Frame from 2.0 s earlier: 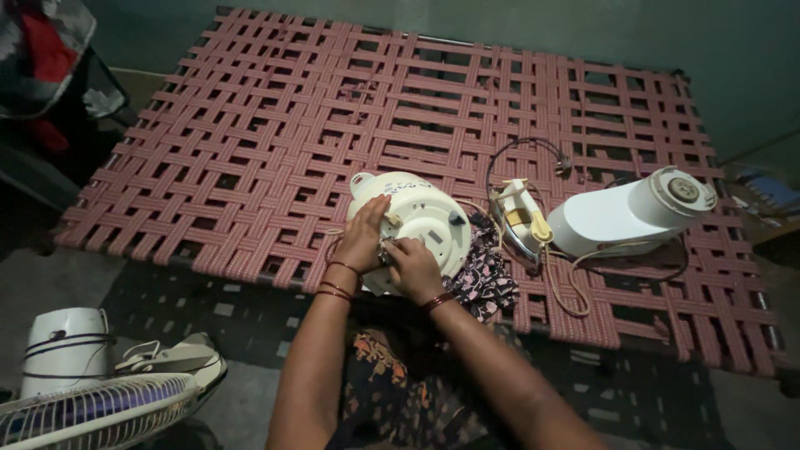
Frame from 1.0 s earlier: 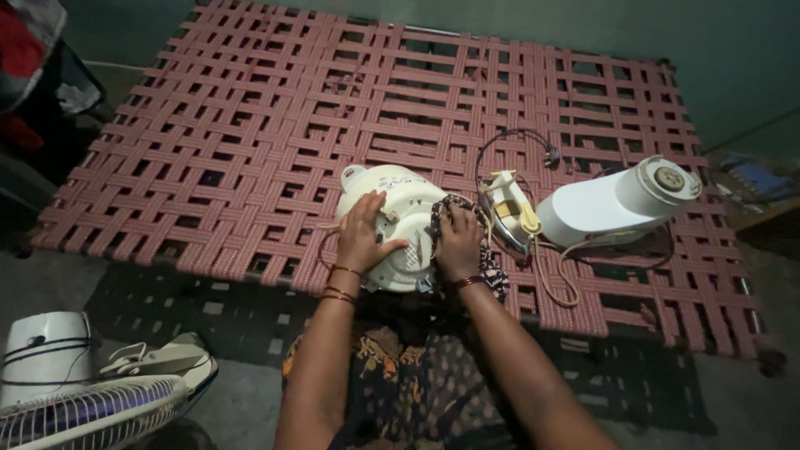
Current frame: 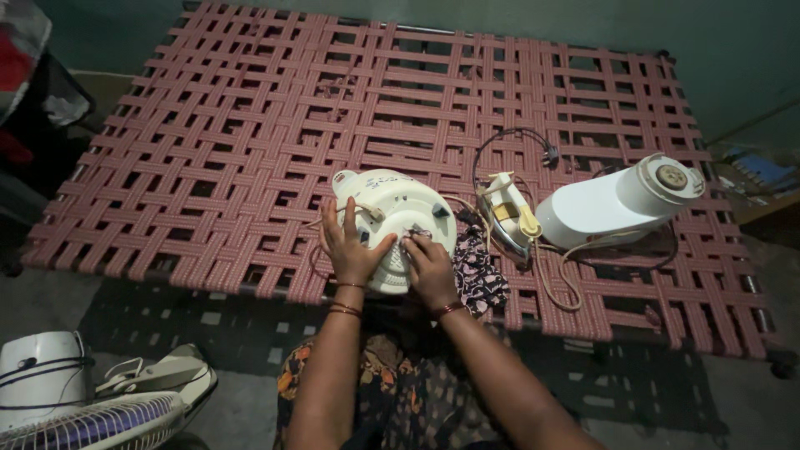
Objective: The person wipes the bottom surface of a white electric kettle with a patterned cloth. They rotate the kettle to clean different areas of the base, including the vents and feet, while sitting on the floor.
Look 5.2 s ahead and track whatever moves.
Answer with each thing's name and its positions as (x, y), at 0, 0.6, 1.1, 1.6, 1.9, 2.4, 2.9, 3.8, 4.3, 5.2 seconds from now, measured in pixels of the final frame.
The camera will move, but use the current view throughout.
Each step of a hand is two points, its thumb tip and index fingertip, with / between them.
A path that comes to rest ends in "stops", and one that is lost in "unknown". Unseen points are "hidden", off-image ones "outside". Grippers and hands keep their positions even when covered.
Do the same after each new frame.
right hand: (409, 261)/(405, 239) (411, 252)/(405, 232) (417, 243)/(402, 221) (416, 255)/(406, 232) (412, 244)/(400, 221) (404, 228)/(389, 202) (424, 244)/(416, 225) (413, 252)/(404, 237) (404, 243)/(399, 233) (413, 243)/(412, 235)

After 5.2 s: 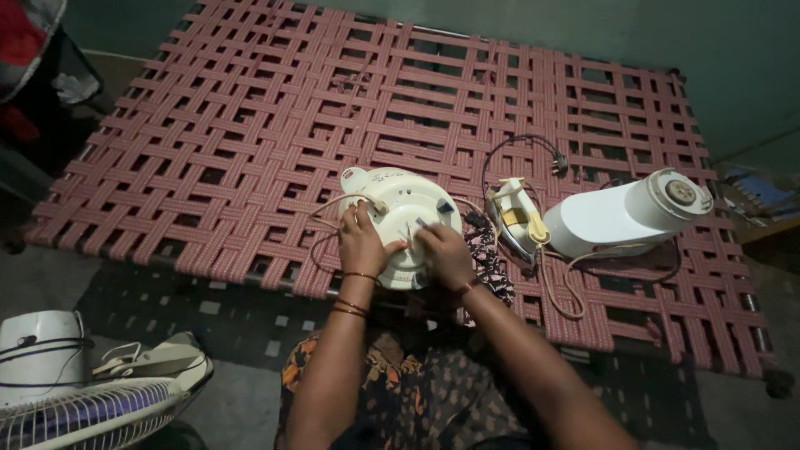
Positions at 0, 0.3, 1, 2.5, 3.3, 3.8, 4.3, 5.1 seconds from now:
left hand: (405, 244)/(359, 202) (407, 235)/(360, 207) (405, 225)/(365, 205) (399, 228)/(364, 197) stops
right hand: (422, 241)/(421, 233) (420, 250)/(416, 235) (421, 257)/(422, 248) (398, 258)/(396, 243) (399, 251)/(401, 242) (414, 266)/(415, 261) (407, 267)/(407, 259) (413, 267)/(418, 261)

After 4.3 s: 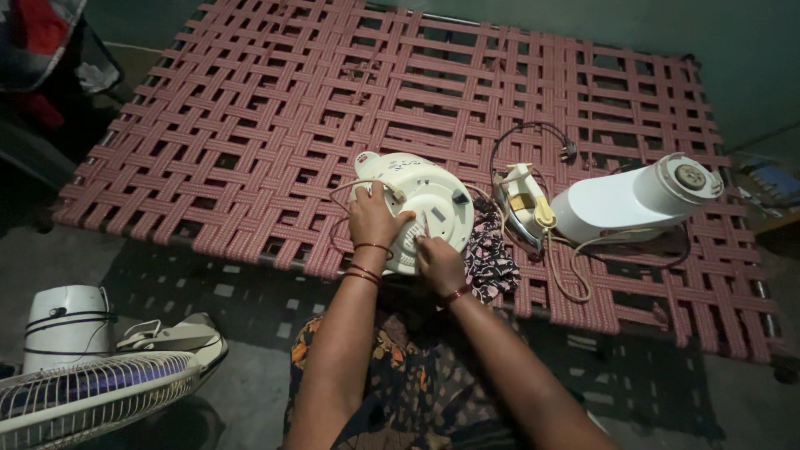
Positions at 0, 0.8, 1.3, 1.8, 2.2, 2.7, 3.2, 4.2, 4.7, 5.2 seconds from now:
right hand: (417, 251)/(417, 242) (422, 251)/(428, 245) (407, 245)/(410, 239) (426, 256)/(430, 253) (407, 248)/(409, 242) (414, 254)/(417, 250) (407, 247)/(410, 245) (428, 262)/(428, 255) (409, 268)/(406, 255) (451, 253)/(452, 253)

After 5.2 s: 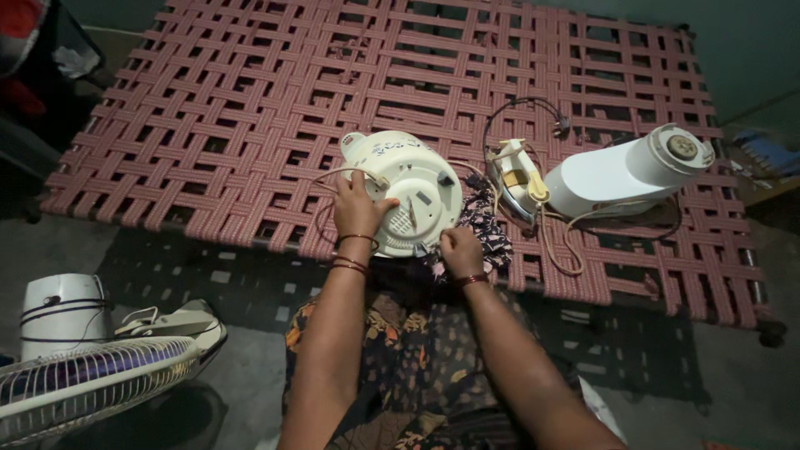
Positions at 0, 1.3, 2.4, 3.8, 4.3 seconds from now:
left hand: (398, 203)/(362, 176) (405, 218)/(372, 189) (414, 228)/(386, 202) (419, 229)/(417, 163) (419, 226)/(414, 160)
right hand: (445, 235)/(445, 235) (440, 252)/(447, 221) (463, 205)/(468, 201) (459, 222)/(468, 212) (456, 222)/(458, 201)

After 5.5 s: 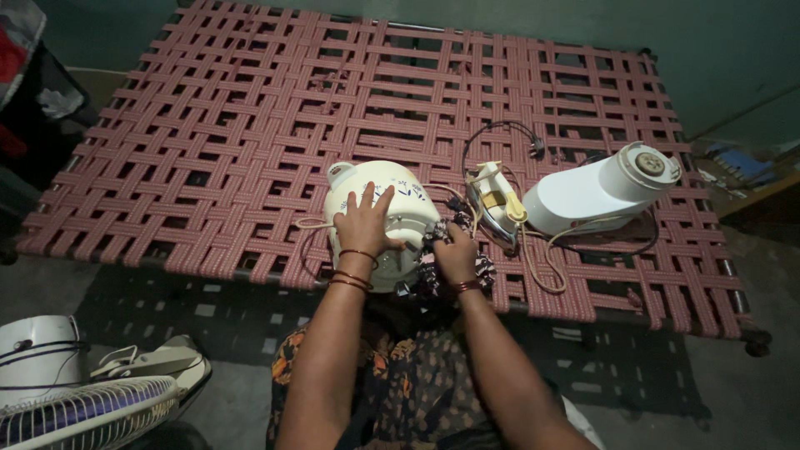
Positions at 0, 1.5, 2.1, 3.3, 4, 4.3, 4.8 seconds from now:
black and pink patterned cloth: (456, 257) (468, 245) (453, 260) (464, 252) (464, 248) (446, 258) (474, 266)
left hand: (400, 251)/(392, 187) (398, 246)/(389, 188) (403, 252)/(382, 187) (394, 245)/(379, 191) (387, 233)/(381, 186) (406, 250)/(379, 187) (402, 252)/(374, 186)
right hand: (438, 238)/(442, 227) (400, 214)/(403, 194) (447, 221)/(439, 225) (406, 219)/(406, 212) (400, 219)/(400, 212) (432, 218)/(438, 216) (525, 242)/(538, 244)

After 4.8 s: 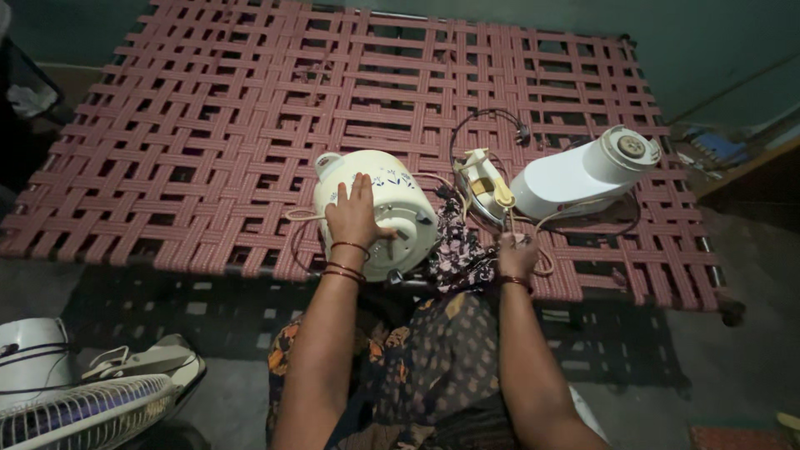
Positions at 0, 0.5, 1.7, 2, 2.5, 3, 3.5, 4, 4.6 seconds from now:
cream-white round electric kettle: (376, 211) (377, 212) (369, 194) (364, 188) (368, 187) (365, 182) stops
black and pink patterned cloth: (464, 252) (469, 249) (446, 244) (440, 247) (443, 252) (446, 247) (439, 248) (443, 246) (445, 243)
left hand: (392, 240)/(363, 175) (388, 238)/(359, 172) (366, 209)/(320, 193) (365, 207)/(303, 195) (365, 208)/(307, 187) (372, 200)/(307, 186) (365, 212)/(301, 185) (368, 213)/(302, 189) (368, 215)/(303, 199)
right hand: (513, 227)/(526, 229) (443, 293)/(453, 269) (425, 235)/(442, 214) (389, 249)/(381, 235) (401, 248)/(391, 231) (423, 231)/(418, 215) (398, 234)/(395, 226) (404, 229)/(400, 221) (408, 227)/(401, 217)

